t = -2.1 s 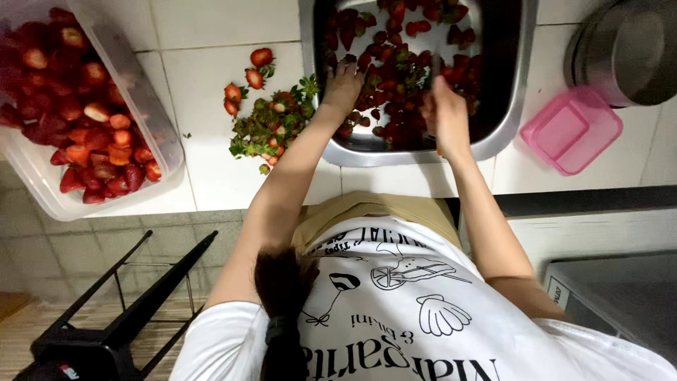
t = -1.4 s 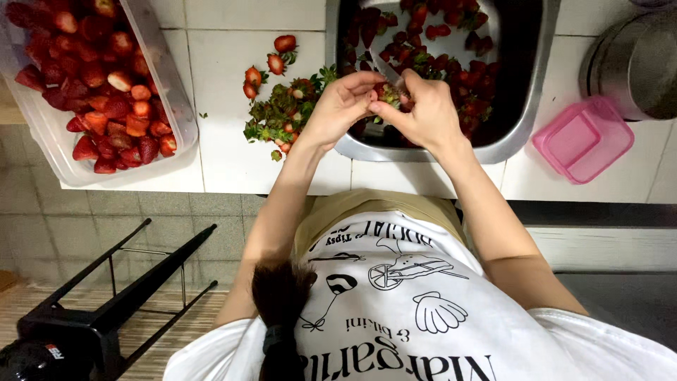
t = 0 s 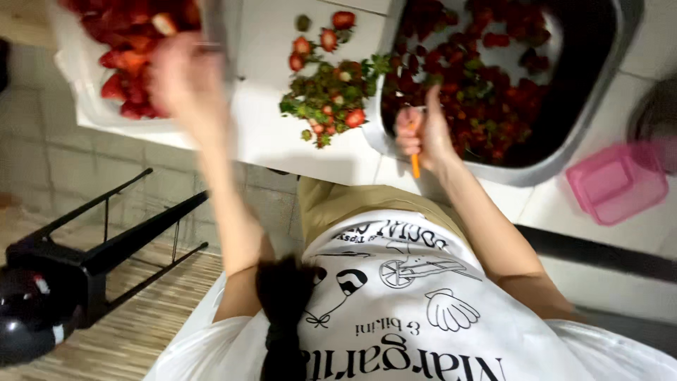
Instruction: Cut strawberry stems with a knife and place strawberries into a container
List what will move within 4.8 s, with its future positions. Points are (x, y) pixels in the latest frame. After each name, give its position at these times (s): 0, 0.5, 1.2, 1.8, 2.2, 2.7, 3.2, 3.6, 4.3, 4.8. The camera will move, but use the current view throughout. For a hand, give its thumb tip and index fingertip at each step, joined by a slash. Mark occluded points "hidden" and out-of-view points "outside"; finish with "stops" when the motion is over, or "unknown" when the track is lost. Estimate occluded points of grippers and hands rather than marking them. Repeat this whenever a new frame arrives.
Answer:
orange-handled paring knife: (413, 125) (515, 113) (503, 116) (489, 84) (468, 81) (376, 107) (331, 105) (493, 6) (388, 69) (331, 78)
strawberry: hidden hidden (464, 103) (469, 91) (454, 84) (334, 44) hidden hidden hidden hidden
strawberry: hidden hidden hidden hidden hidden hidden hidden hidden (366, 66) (281, 88)
left hand: (214, 54)/(207, 41) (389, 93)/(399, 81) (468, 101)/(477, 101) (468, 96)/(479, 76) (451, 89)/(460, 71) (335, 58)/(329, 38) (183, 77)/(177, 63) (209, 63)/(211, 53) (350, 68)/(356, 50) (277, 97)/(275, 79)
right hand: (437, 86)/(410, 127) (563, 85)/(516, 109) (530, 90)/(493, 119) (450, 101)/(484, 109) (445, 94)/(465, 106) (373, 66)/(377, 106) (331, 104)/(324, 111) (477, 6)/(492, 3) (355, 75)/(362, 55) (306, 100)/(333, 50)

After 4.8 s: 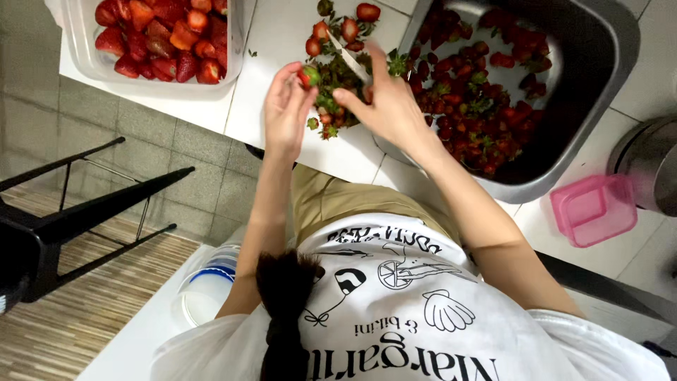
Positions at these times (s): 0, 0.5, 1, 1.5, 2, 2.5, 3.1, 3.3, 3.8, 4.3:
orange-handled paring knife: (363, 76) (356, 84) (338, 88) (359, 136) (509, 41) (487, 82) (451, 87) (441, 85) (405, 83) (417, 107)
strawberry: (307, 77) (339, 93) (307, 62) hidden hidden hidden hidden hidden hidden hidden
strawberry: hidden hidden hidden hidden hidden hidden (430, 83) (429, 87) (399, 80) (190, 60)
left hand: (302, 86)/(302, 67) (333, 94)/(342, 77) (305, 76)/(307, 53) (209, 31)/(202, 28) (245, 54)/(234, 34) (415, 98)/(419, 82) (427, 96)/(427, 74) (428, 98)/(428, 81) (400, 88)/(399, 79) (204, 55)/(195, 44)
right hand: (334, 94)/(369, 49) (329, 110)/(350, 95) (336, 96)/(352, 124) (369, 99)/(356, 142) (497, 35)/(514, 24) (489, 43)/(492, 42) (418, 100)/(441, 100) (414, 96)/(433, 109) (400, 92)/(408, 120) (420, 59)/(400, 98)

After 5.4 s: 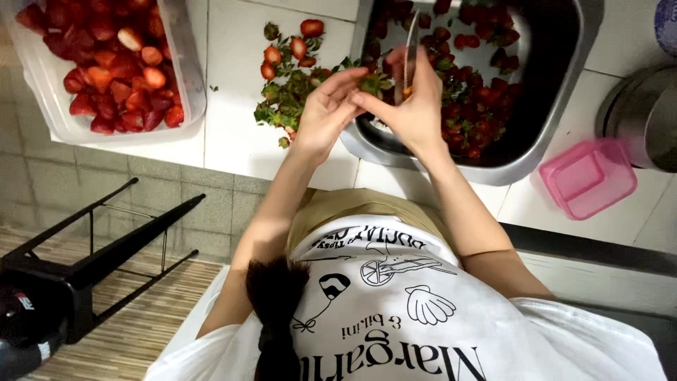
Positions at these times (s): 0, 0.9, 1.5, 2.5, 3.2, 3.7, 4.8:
orange-handled paring knife: (408, 72) (335, 99) (386, 100) (374, 82) (336, 103) (313, 137) (554, 131)
strawberry: (370, 84) (342, 88) hidden hidden hidden hidden hidden
strawberry: hidden hidden hidden (327, 100) (327, 89) (112, 68) hidden
left hand: (361, 95)/(364, 71) (336, 102)/(335, 76) (142, 106)/(135, 101) (319, 96)/(326, 82) (317, 95)/(324, 75) (137, 60)/(112, 50) (397, 86)/(417, 71)
right hand: (354, 93)/(386, 67) (331, 106)/(338, 124) (368, 57)/(369, 80) (340, 128)/(370, 82) (317, 112)/(346, 103) (305, 91)/(311, 134) (533, 127)/(538, 129)

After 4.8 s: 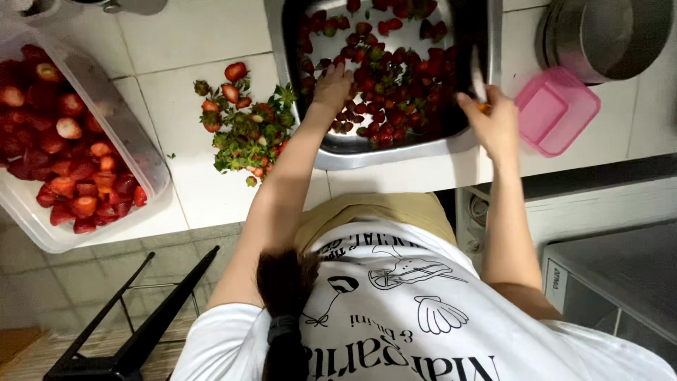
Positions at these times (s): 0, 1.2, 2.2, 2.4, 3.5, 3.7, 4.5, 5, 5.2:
orange-handled paring knife: (480, 93) (243, 148) (460, 99) (467, 103) (282, 143) (264, 169) (394, 190) (502, 152) (532, 137)
strawberry: hidden hidden hidden hidden (282, 149) (270, 163) hidden hidden hidden
left hand: (338, 95)/(350, 75) (216, 152)/(201, 134) (364, 97)/(377, 85) (375, 96)/(383, 74) (279, 150)/(281, 133) (267, 162)/(262, 145) (213, 125)/(214, 124) (401, 125)/(408, 103) (393, 126)/(405, 103)
right hand: (459, 96)/(467, 95) (243, 152)/(276, 165) (487, 69)/(459, 97) (500, 72)/(469, 101) (274, 169)/(305, 165) (257, 180)/(290, 186) (415, 159)/(395, 182) (543, 127)/(498, 147) (566, 104)/(526, 129)

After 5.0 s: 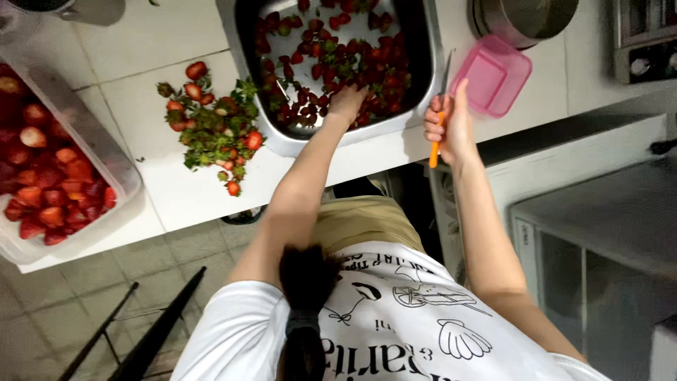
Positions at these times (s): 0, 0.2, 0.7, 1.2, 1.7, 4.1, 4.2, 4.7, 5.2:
orange-handled paring knife: (441, 109) (465, 93) (332, 82) (225, 142) (192, 147) (363, 22) (356, 27) (258, 103) (212, 104)
strawberry: hidden hidden (313, 99) (230, 158) (181, 142) hidden hidden hidden hidden
strawberry: hidden hidden hidden hidden hidden hidden hidden (221, 91) (197, 122)
left hand: (360, 112)/(364, 91) (353, 114)/(361, 91) (313, 108)/(304, 82) (214, 155)/(223, 137) (173, 150)/(175, 132) unknown
right hand: (469, 79)/(437, 106) (486, 58)/(459, 87) (317, 122)/(343, 101) (232, 188)/(245, 151) (189, 160)/(225, 150) (343, 31)/(353, 25) (336, 35)/(345, 33) (217, 87)/(221, 74) (195, 139)/(217, 116)

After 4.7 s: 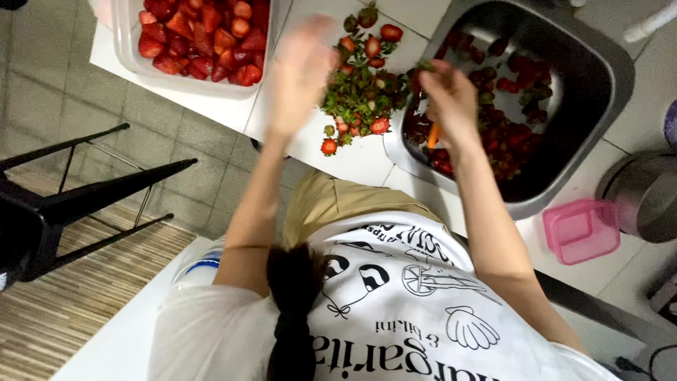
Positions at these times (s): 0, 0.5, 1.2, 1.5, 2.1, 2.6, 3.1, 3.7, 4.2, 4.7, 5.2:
orange-handled paring knife: (439, 111) (417, 87) (371, 128) (363, 124) (442, 106) (512, 148) (510, 131) (491, 117) (450, 93) (390, 90) (367, 141)
strawberry: (421, 76) (390, 88) (325, 91) (260, 127) hidden hidden hidden hidden hidden hidden hidden
strawberry: hidden hidden hidden hidden hidden hidden hidden (459, 112) (435, 99) (381, 84) hidden
left hand: (303, 53)/(300, 20) (383, 87)/(387, 72) (335, 101)/(324, 77) (254, 130)/(254, 118) (256, 104)/(260, 94) (381, 109)/(386, 102) (380, 120)/(384, 118) (439, 115)/(450, 99) (423, 103)/(433, 87) (383, 90)/(383, 71) (237, 59)/(241, 34)
right hand: (427, 73)/(431, 62) (379, 101)/(407, 96) (364, 85)/(372, 123) (380, 84)/(368, 126) (475, 62)/(435, 93) (488, 147)/(514, 125) (488, 135)/(506, 136) (454, 121)/(477, 108) (420, 112)/(441, 110) (387, 97)/(407, 116) (369, 96)/(350, 124)

